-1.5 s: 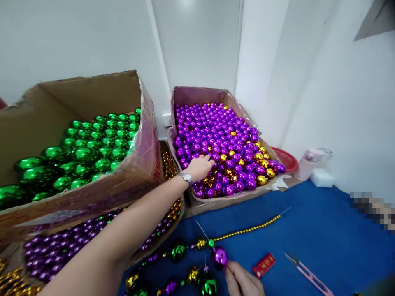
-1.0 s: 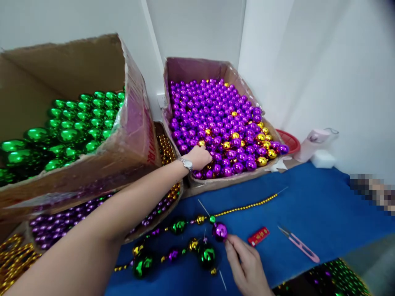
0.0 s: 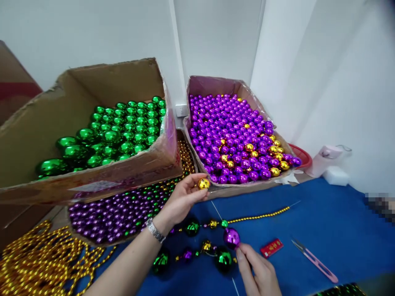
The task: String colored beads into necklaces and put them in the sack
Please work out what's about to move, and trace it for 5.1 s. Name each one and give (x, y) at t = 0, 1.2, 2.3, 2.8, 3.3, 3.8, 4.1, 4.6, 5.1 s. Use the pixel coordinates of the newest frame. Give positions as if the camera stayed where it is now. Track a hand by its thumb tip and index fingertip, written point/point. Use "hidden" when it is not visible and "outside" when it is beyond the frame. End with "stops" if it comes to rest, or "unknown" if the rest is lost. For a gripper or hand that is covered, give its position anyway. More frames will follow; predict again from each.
multicolored bead necklace strand: (193, 249) (195, 253) (189, 252) (189, 253) (189, 252) (189, 254) (189, 254) (190, 254) (213, 253)
long beading needle: (218, 212) (202, 229) (201, 213) (202, 211) (200, 213) (196, 216) (195, 217) (199, 215) (240, 223)
medium gold bead: (204, 184) (191, 220) (207, 223) (209, 222) (207, 223) (202, 225) (201, 225) (205, 224) (244, 230)
small purple bead: hidden hidden hidden hidden (187, 198) (188, 206) (188, 207) (192, 207) (237, 223)
left hand: (208, 190)/(206, 177) (190, 221)/(192, 215) (184, 205)/(185, 204) (187, 205)/(188, 207) (186, 198)/(190, 194) (187, 205)/(186, 202) (186, 205)/(186, 203) (190, 206)/(190, 203) (238, 223)/(237, 220)
right hand: (240, 254)/(233, 254) (223, 264)/(217, 260) (229, 252)/(227, 235) (231, 252)/(228, 235) (232, 255)/(228, 237) (227, 255)/(223, 237) (227, 254)/(223, 236) (231, 255)/(227, 236) (255, 247)/(250, 229)

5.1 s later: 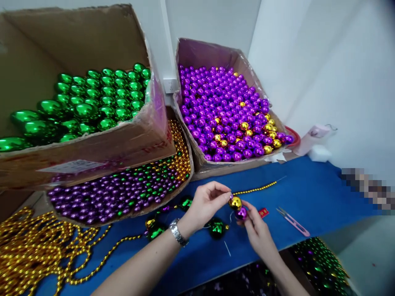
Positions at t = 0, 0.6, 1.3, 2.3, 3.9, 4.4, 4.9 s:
multicolored bead necklace strand: (207, 224) (217, 227) (180, 228) (165, 244) (158, 242) stops
long beading needle: (233, 197) (252, 196) (298, 170) (276, 161) hidden hidden hidden
medium gold bead: (235, 203) (224, 212) (210, 225) stops
small purple bead: (231, 197) (226, 209) (221, 222) stops
left hand: (232, 197)/(231, 194) (255, 190)/(258, 193) (226, 244)/(222, 233) (232, 233)/(231, 213) (29, 128)/(35, 125) (82, 123)/(87, 108) (124, 207)/(131, 173)
right hand: (245, 217)/(241, 203) (252, 208)/(244, 195) (288, 191)/(283, 184) (268, 195)/(259, 188) unknown

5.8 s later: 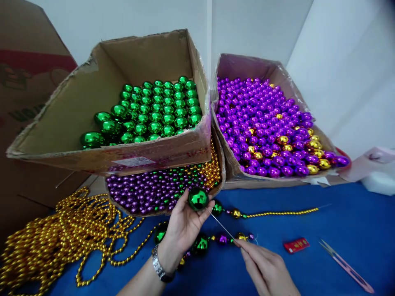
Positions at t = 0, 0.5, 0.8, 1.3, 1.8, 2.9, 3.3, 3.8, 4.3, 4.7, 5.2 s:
multicolored bead necklace strand: (201, 243) (201, 243) (201, 243) (201, 243) (201, 243) (201, 243) (195, 223) (229, 234) (217, 233) stops
long beading needle: (222, 226) (224, 229) (228, 233) (233, 236) (223, 204) (231, 205) (255, 216) (286, 206) (284, 202) (282, 194) (262, 202)
large green bead: (198, 199) (206, 207) (213, 215) (223, 226) (236, 220) (239, 220) (256, 228) (257, 239) stops
small gold bead: hidden hidden hidden hidden hidden (226, 196) (254, 218) hidden hidden hidden hidden
medium purple bead: hidden hidden hidden hidden hidden hidden hidden hidden hidden (266, 151) (254, 176)
left hand: (190, 192)/(200, 191) (197, 200)/(205, 197) (204, 208)/(212, 203) (213, 214)/(219, 205) (217, 186)/(213, 187) (230, 197)/(227, 191) (256, 211)/(257, 214) (298, 190)/(295, 193) (258, 159)/(263, 164) (266, 158)/(269, 152) (259, 180)/(258, 169)
right hand: (247, 256)/(235, 245) (244, 252)/(233, 240) (243, 251)/(232, 240) (243, 249)/(233, 239) (253, 245)/(245, 236) (257, 240)/(249, 234) (272, 237)/(264, 222) (283, 222)/(273, 216) (291, 222)/(280, 214) (293, 224)/(280, 214) (282, 233)/(272, 221)

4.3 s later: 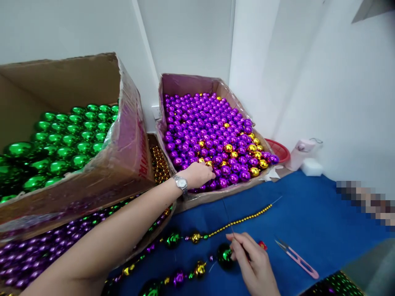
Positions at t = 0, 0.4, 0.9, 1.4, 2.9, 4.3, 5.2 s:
long beading needle: (230, 220) (226, 213) (207, 228) (206, 234) (196, 233) (188, 235) (205, 218)
medium purple bead: hidden (207, 170) (184, 208) (179, 214) (210, 252) (203, 254) (218, 241)
small green bead: hidden hidden hidden hidden (165, 215) (167, 218) (211, 228)
left hand: (206, 177)/(212, 181) (207, 177)/(211, 169) (187, 212)/(190, 197) (181, 220)/(189, 198) (164, 214)/(168, 209) (165, 217)/(170, 214) (204, 181)/(210, 177)
right hand: (235, 243)/(226, 236) (235, 248)/(226, 236) (226, 262)/(216, 250) (225, 267)/(215, 255) (222, 274)/(214, 264) (216, 270)/(206, 261) (228, 260)/(220, 252)

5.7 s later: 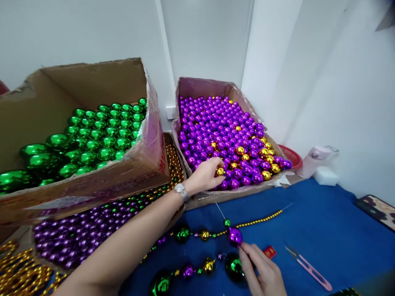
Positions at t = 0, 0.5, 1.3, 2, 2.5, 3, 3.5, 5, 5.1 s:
multicolored bead necklace strand: (177, 270) (177, 270) (177, 270) (177, 270) (177, 270) (177, 270) (177, 270) (161, 285) (160, 288)
long beading needle: (222, 213) (208, 222) (208, 227) (212, 241) (195, 221) (198, 216) (195, 218) (198, 220) (221, 233)
medium purple bead: (235, 237) (224, 243) (223, 243) (222, 251) (223, 251) (224, 246) (223, 247) (226, 243) (233, 240)
small green bead: (227, 223) (213, 230) (209, 233) (209, 238) (210, 241) (211, 236) (208, 238) (213, 235) (221, 232)
medium gold bead: (220, 171) (189, 201) (195, 220) (194, 234) (200, 233) (202, 227) (200, 229) (203, 228) (213, 224)
small purple bead: hidden hidden hidden hidden hidden hidden hidden (192, 218) (203, 215)
left hand: (222, 178)/(225, 169) (187, 190)/(196, 191) (201, 219)/(202, 210) (207, 236)/(204, 221) (161, 206)/(161, 204) (162, 205)/(165, 201) (163, 219)/(168, 221) (194, 221)/(198, 212) (203, 219)/(204, 211)
right hand: (243, 257)/(236, 246) (232, 264)/(224, 256) (232, 262)/(224, 253) (224, 262)/(222, 245) (226, 260)/(223, 243) (228, 257)/(226, 240) (226, 258)/(224, 241) (234, 256)/(231, 239) (239, 253)/(236, 235)

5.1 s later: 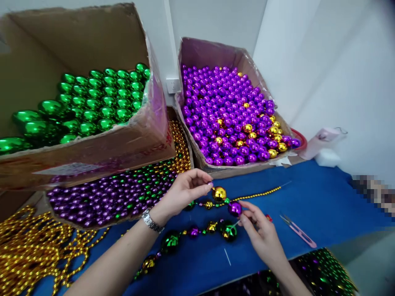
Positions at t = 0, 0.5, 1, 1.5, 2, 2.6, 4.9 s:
multicolored bead necklace strand: (172, 242) (198, 231) (201, 230) (200, 229) (176, 240) (164, 241) (152, 248)
long beading needle: (227, 201) (246, 198) (243, 200) (248, 190) (247, 182) (293, 165) (303, 176)
large green bead: (229, 231) (229, 231) (229, 231) (229, 231) (229, 231) (218, 234) (193, 238)
medium purple bead: (235, 209) (255, 215) (236, 217) (243, 220) stops
small green bead: (226, 201) hidden hidden hidden hidden (245, 217) (245, 217)
medium gold bead: (219, 194) (248, 203) (241, 206) (248, 212) stops
small purple bead: (211, 185) hidden hidden hidden hidden (265, 209) (265, 209)
left hand: (211, 188)/(212, 182) (248, 196)/(245, 193) (247, 194)/(245, 197) (253, 175)/(250, 176) (244, 226)/(230, 195) (226, 247)/(223, 224) (90, 266)/(104, 253)
right hand: (242, 218)/(239, 204) (260, 217)/(257, 205) (247, 219)/(243, 208) (247, 206)/(239, 200) (266, 200)/(260, 197) (290, 192)/(289, 189) (291, 187)/(294, 182)

